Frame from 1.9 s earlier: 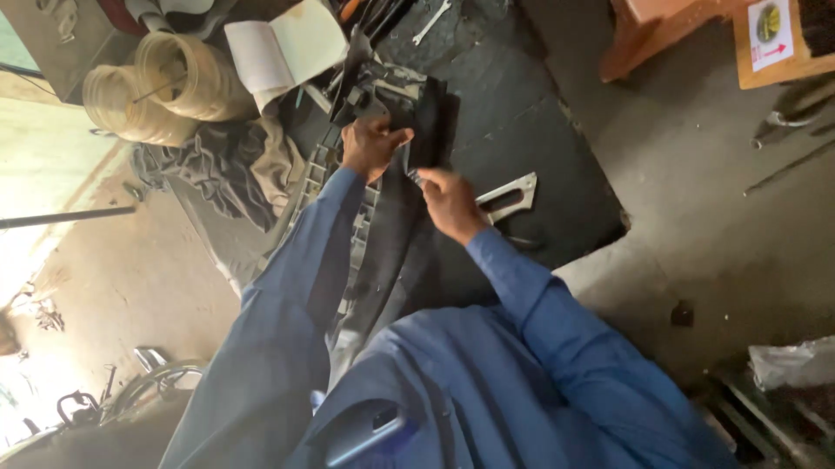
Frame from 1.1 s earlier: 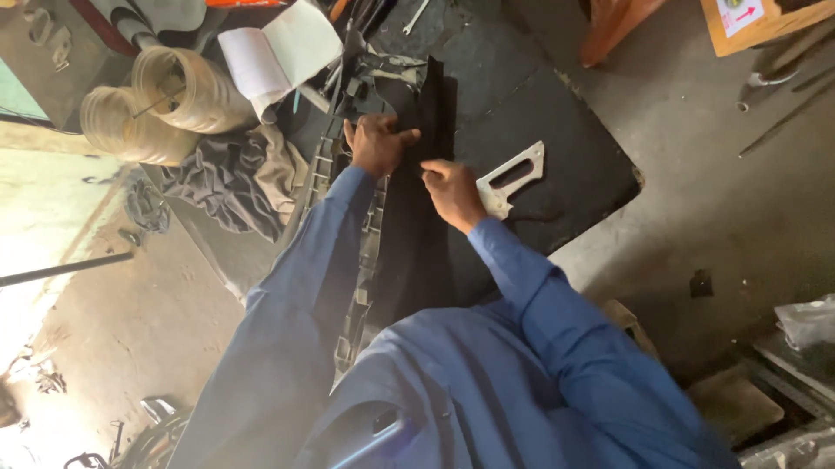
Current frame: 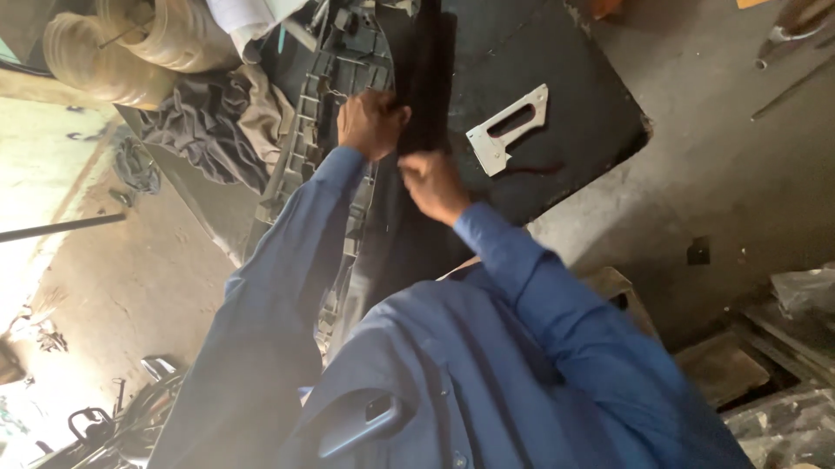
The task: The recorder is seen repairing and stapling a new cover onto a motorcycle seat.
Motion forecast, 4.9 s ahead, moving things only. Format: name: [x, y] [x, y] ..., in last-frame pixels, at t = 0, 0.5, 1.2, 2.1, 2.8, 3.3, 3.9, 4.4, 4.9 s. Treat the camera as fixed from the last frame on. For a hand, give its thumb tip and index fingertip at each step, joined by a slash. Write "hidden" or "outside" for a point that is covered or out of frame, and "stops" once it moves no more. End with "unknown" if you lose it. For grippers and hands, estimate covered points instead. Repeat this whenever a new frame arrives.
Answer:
motorcycle seat with black cover: [342, 208] [339, 187] [327, 180] [313, 191] [312, 187] [307, 186] [263, 206] stops
cutter blade with yellow grip: [408, 153] [405, 167] [391, 195] [384, 214] [380, 211] [359, 246] [332, 291] [420, 213] [396, 162]
strip of black cover material: [407, 72] [415, 92] [408, 95] [398, 114] [394, 113] [388, 108] [338, 141] [358, 107] [336, 83]
left hand: [409, 111]/[399, 111] [401, 157]/[389, 157] [397, 137]/[379, 150] [380, 161]/[373, 167] [382, 162]/[372, 170] [383, 162]/[375, 166] [278, 119]/[306, 124] [352, 166]/[347, 164] [304, 106]/[294, 120]
right hand: [405, 166]/[401, 157] [410, 170]/[402, 165] [400, 198]/[393, 194] [395, 214]/[390, 205] [394, 212]/[386, 204] [380, 224]/[375, 226] [349, 285]/[340, 289] [441, 211]/[431, 209] [419, 161]/[413, 160]

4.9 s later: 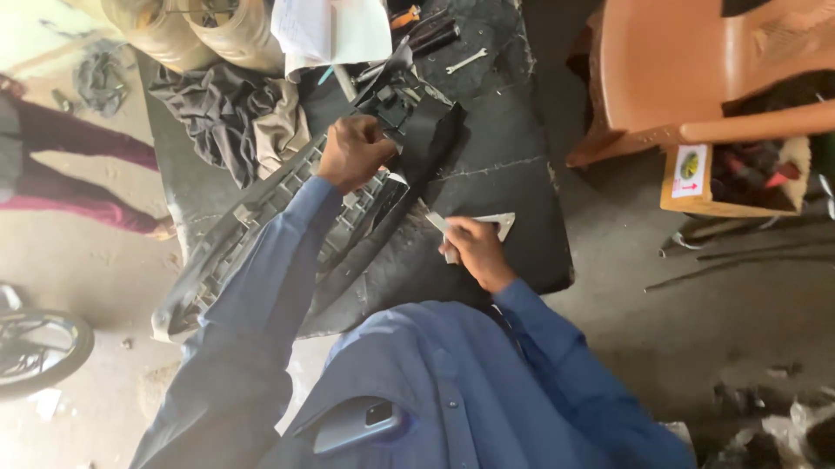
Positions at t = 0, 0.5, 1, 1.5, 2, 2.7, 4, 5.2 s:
motorcycle seat with black cover: [311, 215] [311, 215] [311, 215] [311, 215] [311, 215] [289, 245] [206, 296] [298, 258]
cutter blade with yellow grip: [437, 221] [407, 202] [409, 204] [411, 193] [481, 148] [494, 142] stops
strip of black cover material: [424, 141] [416, 148] [418, 145] [422, 139] [116, 162] hidden hidden hidden
left hand: [388, 146]/[372, 152] [381, 179]/[364, 181] [380, 192]/[370, 199] [387, 194]/[381, 195] [74, 244]/[31, 252] [334, 356]/[295, 352] [315, 228]/[261, 201] [390, 267]/[383, 251]
right hand: [451, 228]/[443, 225] [413, 201]/[415, 197] [414, 207]/[416, 197] [415, 194]/[417, 185] [481, 153]/[484, 142] [386, 241]/[386, 235] [251, 187]/[280, 166] [434, 232]/[430, 215]

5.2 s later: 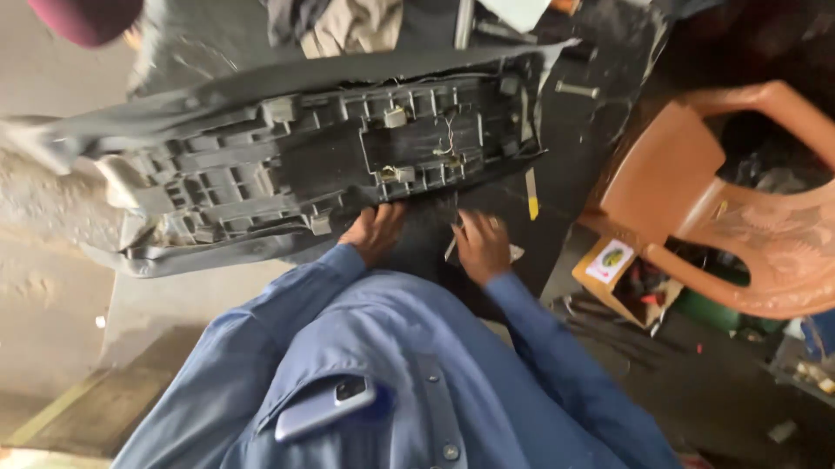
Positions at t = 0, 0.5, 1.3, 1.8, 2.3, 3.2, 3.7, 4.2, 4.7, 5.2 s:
motorcycle seat with black cover: [320, 159] [315, 171] [318, 175] [337, 148] [344, 125] [352, 136] [344, 152] outside [331, 139] [333, 166]
metal staple gun: [480, 250] [472, 253] [450, 213] [441, 204] [423, 204] [477, 241] stops
left hand: [384, 228]/[389, 210] [397, 241]/[404, 211] [398, 242]/[408, 208] [392, 250]/[398, 227] [358, 222]/[364, 206] [387, 55]/[382, 32] [385, 52]/[346, 61] outside [375, 206]/[364, 191] [340, 186]/[379, 198]
right hand: [453, 230]/[461, 213] [463, 276]/[482, 244] [437, 227]/[450, 234] [432, 226]/[446, 228] [419, 228]/[428, 227] [527, 129]/[538, 128] [415, 208]/[412, 213] [491, 43]/[491, 34] [405, 28]/[410, 32] [334, 171]/[363, 168]

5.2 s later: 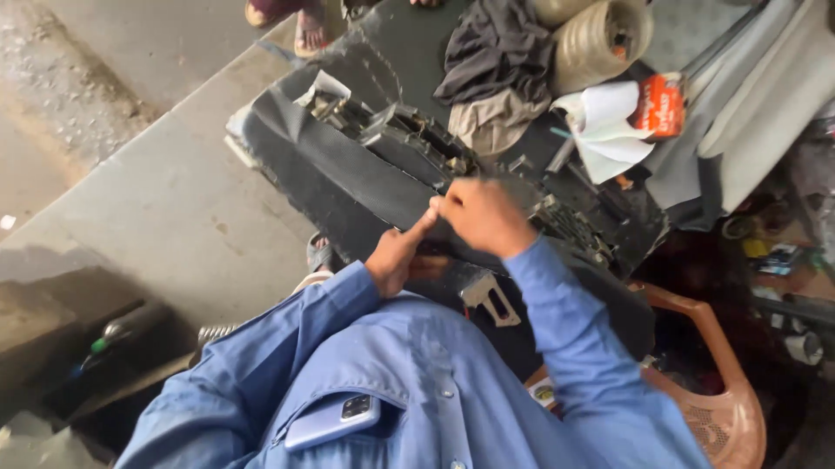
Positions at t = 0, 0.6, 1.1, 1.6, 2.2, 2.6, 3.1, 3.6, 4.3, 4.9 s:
motorcycle seat with black cover: [437, 195] [419, 194] [444, 192] [470, 207] [494, 215] [501, 214] [483, 212] [484, 220] [518, 225] [534, 219]
metal staple gun: [489, 298] [489, 298] [489, 298] [489, 298] [489, 298] [503, 322] [482, 271] [458, 268] [461, 275] [444, 264]
left hand: [428, 212]/[440, 234] [370, 169]/[355, 142] [429, 237]/[439, 195] [420, 266]/[431, 233] [415, 282]/[433, 257] [424, 277]/[443, 251] [408, 274]/[436, 246] [398, 272]/[426, 248] [403, 268]/[423, 245] [392, 209]/[395, 198]
right hand: [434, 199]/[454, 206] [432, 186]/[448, 189] [436, 169]/[454, 173] [461, 274]/[474, 248] [490, 322]/[535, 303] [493, 337]/[503, 320] [467, 278]/[479, 287] [441, 272]/[456, 287] [443, 284]/[449, 302] [431, 266]/[432, 286]

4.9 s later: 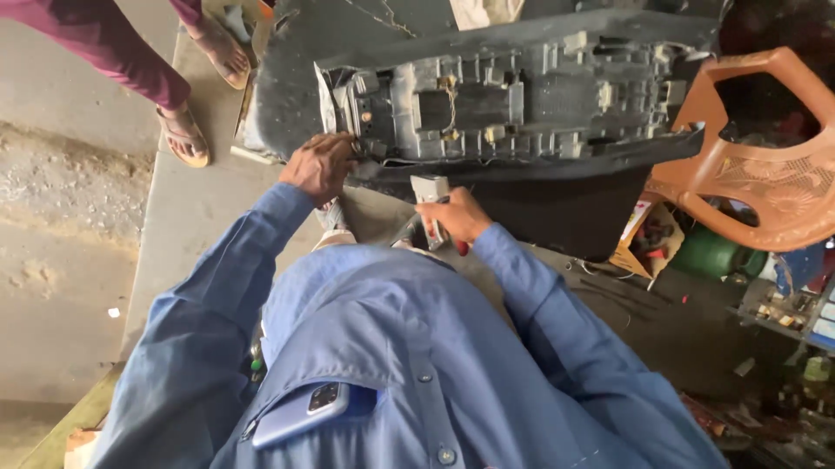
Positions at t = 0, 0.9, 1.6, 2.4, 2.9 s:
motorcycle seat with black cover: [515, 104] [511, 109] [485, 153] [418, 149] [427, 161]
metal staple gun: [432, 202] [498, 204] [465, 216] [406, 239] hidden
left hand: [353, 163]/[350, 148] [337, 146]/[314, 118] [292, 201]/[286, 180] [301, 203]/[296, 195] [308, 203]/[306, 198]
right hand: [420, 207]/[430, 226] [492, 228]/[513, 184] [302, 195]/[304, 193] [296, 208]/[307, 207] [314, 212]/[306, 192]

